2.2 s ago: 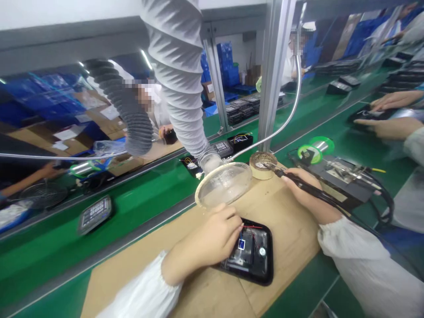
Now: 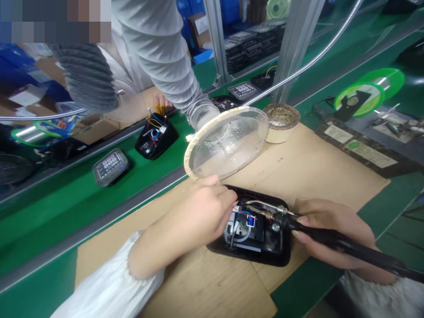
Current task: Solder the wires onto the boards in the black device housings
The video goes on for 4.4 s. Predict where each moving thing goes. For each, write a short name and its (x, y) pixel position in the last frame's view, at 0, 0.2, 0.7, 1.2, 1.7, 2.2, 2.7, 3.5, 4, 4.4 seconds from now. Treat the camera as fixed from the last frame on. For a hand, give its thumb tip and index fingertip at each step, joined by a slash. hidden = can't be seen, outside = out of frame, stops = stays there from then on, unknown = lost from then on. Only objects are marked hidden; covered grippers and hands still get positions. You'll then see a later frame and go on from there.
black soldering iron: (318, 235) (317, 234) (312, 231) (305, 228) (308, 228) (313, 228) (319, 229) (324, 230) stops
right hand: (298, 226)/(296, 226) (297, 226)/(296, 225) (295, 228)/(293, 228) (287, 225)/(301, 239) (292, 225)/(291, 225) unknown

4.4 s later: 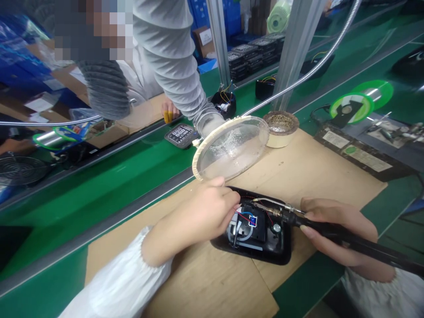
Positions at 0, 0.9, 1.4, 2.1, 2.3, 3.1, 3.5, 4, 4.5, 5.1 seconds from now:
black soldering iron: (321, 228) (322, 227) (322, 229) (316, 232) (315, 233) (315, 235) (315, 235) (318, 232) (318, 232) (325, 235)
right hand: (305, 220)/(307, 221) (306, 221)/(309, 222) (308, 222)/(309, 222) (298, 224)/(295, 223) (296, 225)/(295, 225) (298, 226)/(296, 227) (297, 225)/(295, 226) (304, 225)/(301, 223) (305, 225)/(303, 224) (307, 225)/(307, 226)

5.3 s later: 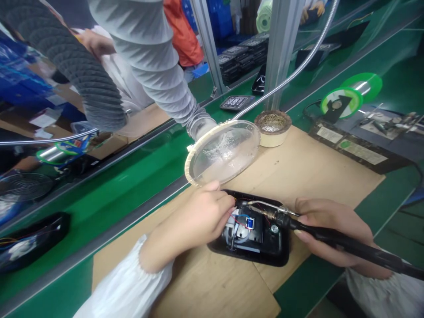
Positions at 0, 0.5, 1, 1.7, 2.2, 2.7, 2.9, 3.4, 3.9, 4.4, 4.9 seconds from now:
black soldering iron: (319, 233) (320, 234) (328, 234) (326, 155) (339, 159) (343, 188) (314, 184) (299, 184) (297, 187) (296, 188) (296, 190)
black device housing with wires: (249, 228) (249, 229) (248, 230) (260, 244) (240, 206) stops
left hand: (235, 207)/(227, 218) (235, 207)/(227, 218) (234, 205)/(227, 216) (265, 216)/(257, 221) (237, 198)/(238, 201) (232, 193)/(229, 201) (230, 192)/(229, 198) (229, 190)/(230, 195) (231, 188)/(230, 193) stops
right hand: (303, 223)/(302, 228) (301, 225)/(302, 227) (310, 227)/(310, 225) (316, 145)/(318, 139) (313, 150)/(313, 144) (313, 187)/(316, 181) (290, 188)/(290, 186) (282, 191)/(278, 188) stops

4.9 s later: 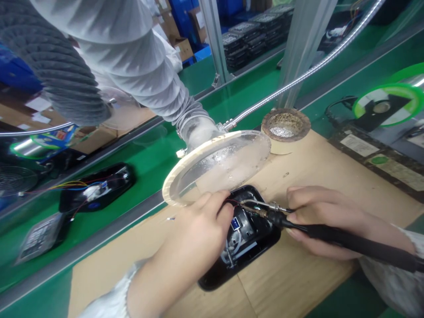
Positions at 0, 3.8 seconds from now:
black soldering iron: (318, 231) outside
right hand: (294, 228)/(292, 230) (378, 148)/(391, 134)

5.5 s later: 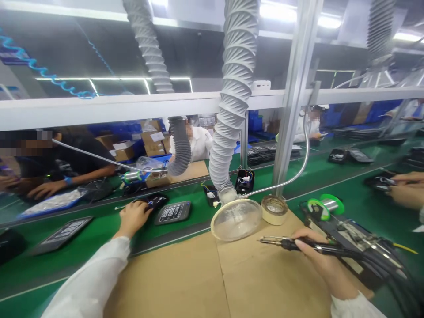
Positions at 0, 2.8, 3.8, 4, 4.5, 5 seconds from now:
black soldering iron: (308, 246) (276, 248) (257, 242) (255, 239) (254, 237) (247, 240)
black device housing with wires: (151, 205) (188, 194) stops
black digit display panel: (63, 234) (110, 220) (129, 215) (135, 214) (138, 212) (146, 211)
left hand: (152, 210)/(150, 211) (120, 229)/(118, 225) (120, 229)/(121, 225) (121, 229)/(121, 225) (126, 228)/(127, 224) unknown
right hand: (296, 238)/(294, 240) (269, 249)/(269, 243) (242, 236)/(242, 237) (242, 235)/(241, 235) (242, 232)/(239, 229) (236, 232)/(233, 231)

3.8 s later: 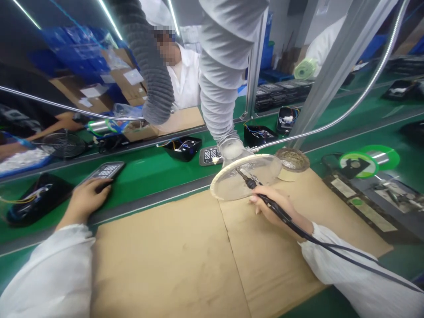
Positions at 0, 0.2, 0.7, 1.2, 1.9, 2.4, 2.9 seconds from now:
black soldering iron: (270, 203) (268, 200) (267, 197) (258, 201) (258, 201) (259, 198) (262, 196)
black device housing with wires: (38, 199) (38, 199) (38, 199) (38, 199) (71, 189) (85, 186) (94, 183)
black digit display panel: (101, 176) (108, 174) (111, 172) (120, 171) (133, 168) stops
right hand: (252, 197)/(251, 197) (251, 196)/(249, 195) (251, 192)/(247, 188) (244, 192)/(240, 190) (244, 193)/(240, 191) (244, 192)/(241, 188) (245, 191)/(241, 186)

